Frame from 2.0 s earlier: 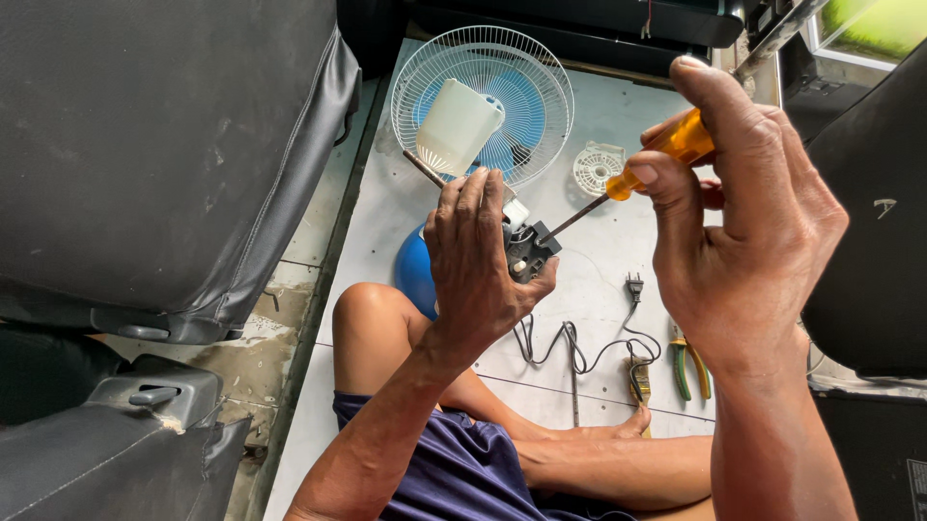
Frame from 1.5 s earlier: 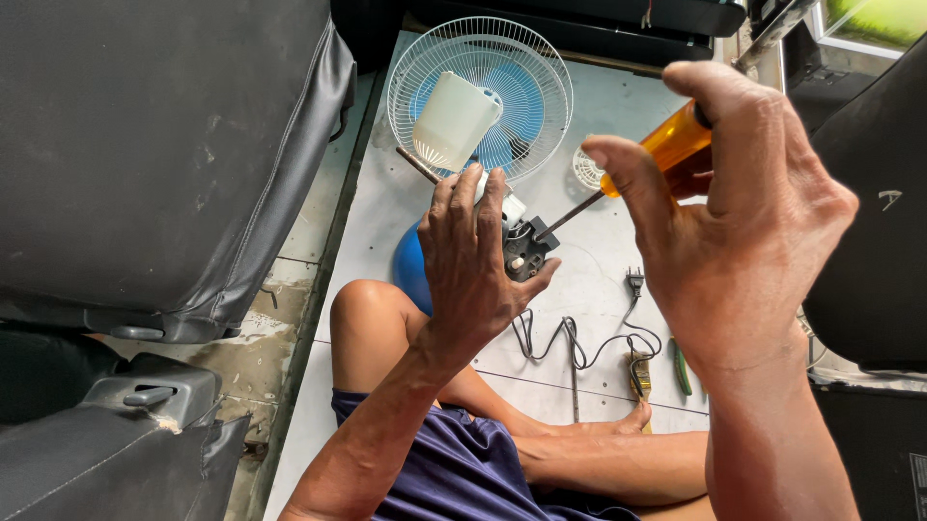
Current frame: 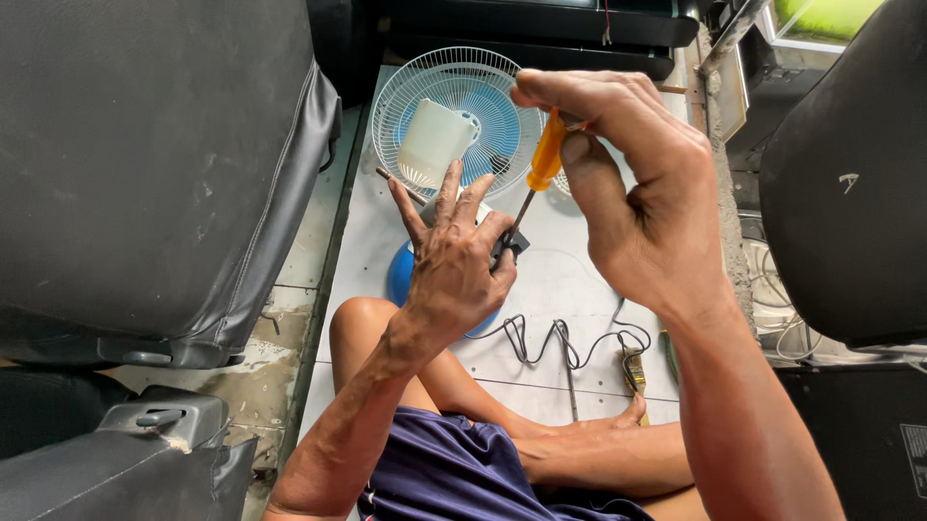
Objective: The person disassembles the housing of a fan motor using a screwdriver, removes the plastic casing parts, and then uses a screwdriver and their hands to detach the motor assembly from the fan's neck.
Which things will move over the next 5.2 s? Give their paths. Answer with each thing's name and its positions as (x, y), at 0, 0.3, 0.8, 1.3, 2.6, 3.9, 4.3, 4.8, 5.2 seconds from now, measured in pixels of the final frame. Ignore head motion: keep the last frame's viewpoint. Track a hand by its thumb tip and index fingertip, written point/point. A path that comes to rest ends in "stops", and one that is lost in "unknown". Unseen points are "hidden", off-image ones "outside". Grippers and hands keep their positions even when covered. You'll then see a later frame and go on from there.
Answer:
orange-handled screwdriver: (539, 177) (539, 183) (548, 188) (556, 183) (645, 386) hidden hidden hidden hidden
fan body with motor, white neck and blue base: (461, 253) (460, 255) (461, 258) (465, 258) (480, 276) (473, 276) (453, 269) (455, 301) (457, 284)
small screw: hidden hidden hidden hidden hidden (544, 356) (590, 244) (579, 188) hidden
left hand: (505, 258)/(509, 237) (506, 250)/(505, 237) (506, 252)/(506, 241) (506, 251)/(508, 238) (511, 238)/(503, 237) (537, 361)/(546, 362) (485, 322)/(485, 322) (486, 344)/(480, 341) (483, 337)/(479, 341)
right hand: (568, 128)/(522, 89) (561, 132)/(526, 84) (546, 138)/(531, 98) (562, 133)/(538, 89) (642, 300)/(619, 264) (556, 375)/(550, 361) (593, 250)/(589, 245) (578, 193)/(578, 189) (571, 205)/(570, 178)

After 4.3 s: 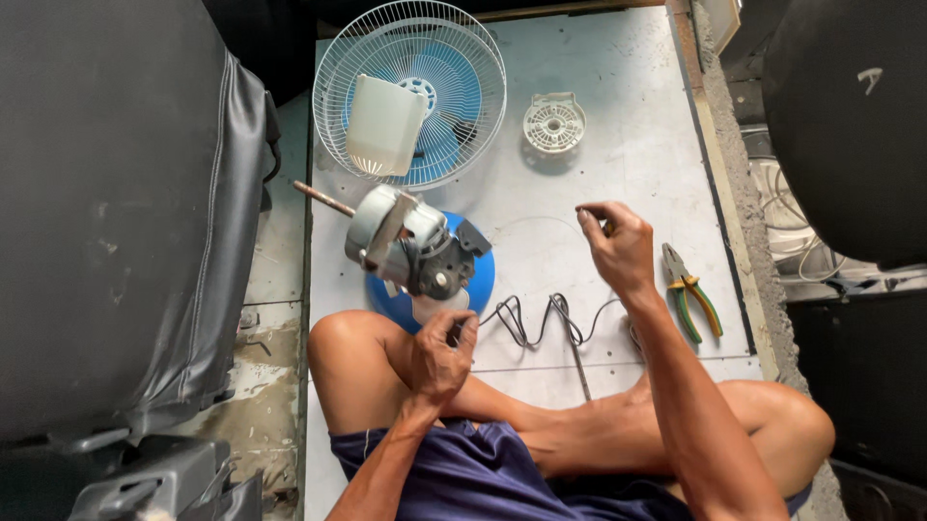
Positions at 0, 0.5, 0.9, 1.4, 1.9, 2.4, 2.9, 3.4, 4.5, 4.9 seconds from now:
orange-handled screwdriver: hidden hidden hidden (642, 351) (661, 373) (649, 396) (629, 373) (636, 350) (634, 368) (641, 369)
fan body with motor, white neck and blue base: (427, 268) (442, 294) (440, 277) (417, 265) (417, 265) (417, 265) (424, 266) (420, 261) (426, 276) (430, 277)
small screw: (579, 210) (562, 139) hidden hidden hidden hidden hidden hidden hidden hidden
left hand: (475, 318)/(475, 316) (485, 333)/(479, 330) (479, 329)/(476, 332) (428, 326)/(431, 319) (383, 403)/(365, 373) (361, 344)/(309, 297) (463, 285)/(342, 241) (464, 298)/(336, 214) (475, 312)/(341, 232) (448, 295)/(327, 218)
right hand: (583, 215)/(578, 211) (562, 145)/(562, 140) (553, 164)/(548, 133) (687, 332)/(700, 308) (714, 395)/(713, 382) (722, 414)/(689, 386) (698, 378)/(663, 356) (687, 348)/(665, 339) (686, 375)/(657, 367) (672, 389)/(660, 367)

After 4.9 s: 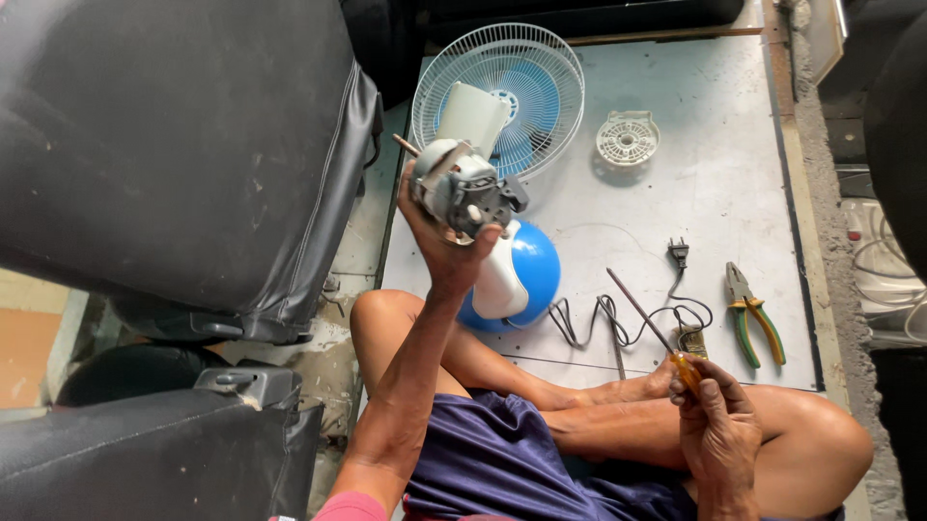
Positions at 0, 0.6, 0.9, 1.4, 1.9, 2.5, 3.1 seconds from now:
orange-handled screwdriver: (676, 360) (594, 367) (560, 363) (550, 356) (543, 349) (531, 341) (532, 345)
fan body with motor, white neck and blue base: (485, 232) (499, 289) (506, 307) (502, 307) (502, 306) (497, 305) (497, 315)
left hand: (495, 232)/(412, 167) (416, 201)/(394, 150) (407, 209)/(442, 181) (402, 207)/(450, 187) (404, 208)/(444, 183) (407, 205)/(454, 188) (399, 217)/(450, 206)
right hand: (706, 382)/(697, 361) (599, 388)/(601, 353) (562, 381)/(561, 354) (553, 372)/(549, 346) (555, 360)/(542, 339) (540, 356)/(524, 338) (539, 357)/(522, 338)

